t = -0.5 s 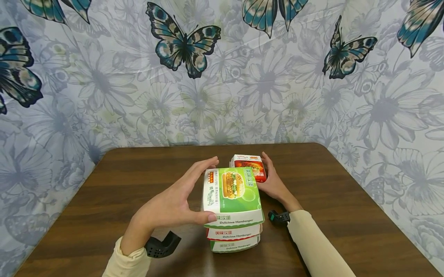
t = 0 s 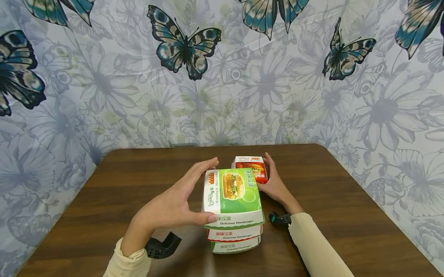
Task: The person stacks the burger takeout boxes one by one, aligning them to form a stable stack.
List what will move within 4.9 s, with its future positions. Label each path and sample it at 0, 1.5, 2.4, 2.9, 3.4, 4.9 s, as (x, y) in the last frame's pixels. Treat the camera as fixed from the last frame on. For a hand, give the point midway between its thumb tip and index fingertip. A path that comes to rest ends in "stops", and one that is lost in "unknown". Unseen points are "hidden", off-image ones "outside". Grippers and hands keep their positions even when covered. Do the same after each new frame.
red burger takeout box: (250, 169) (253, 169) (253, 167) (252, 167) (252, 165) (252, 157)
right hand: (258, 168) (260, 169) (259, 167) (259, 167) (257, 165) (258, 158)

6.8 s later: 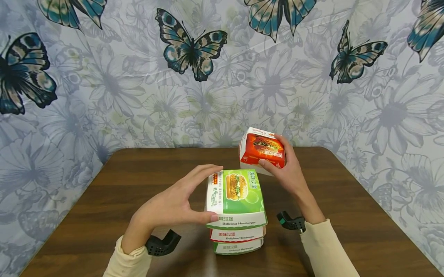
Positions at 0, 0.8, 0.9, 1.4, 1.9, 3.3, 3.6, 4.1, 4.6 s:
red burger takeout box: (262, 150) (265, 147) (265, 146) (268, 145) (269, 143) (263, 148) (261, 149) (257, 155) (252, 161)
right hand: (269, 148) (273, 144) (273, 144) (275, 142) (278, 141) (271, 147) (270, 149) (267, 154) (262, 160)

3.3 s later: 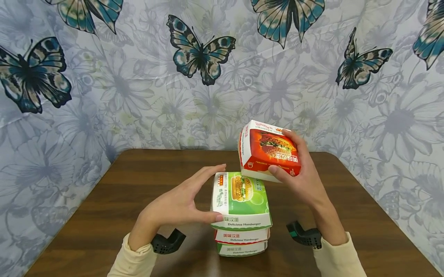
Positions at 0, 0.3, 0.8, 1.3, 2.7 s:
red burger takeout box: (270, 151) (268, 152) (265, 158) (260, 163) (246, 173)
left hand: (224, 192) (224, 192) (222, 190) (221, 188) (216, 183)
right hand: (278, 150) (278, 151) (274, 157) (269, 162) (255, 175)

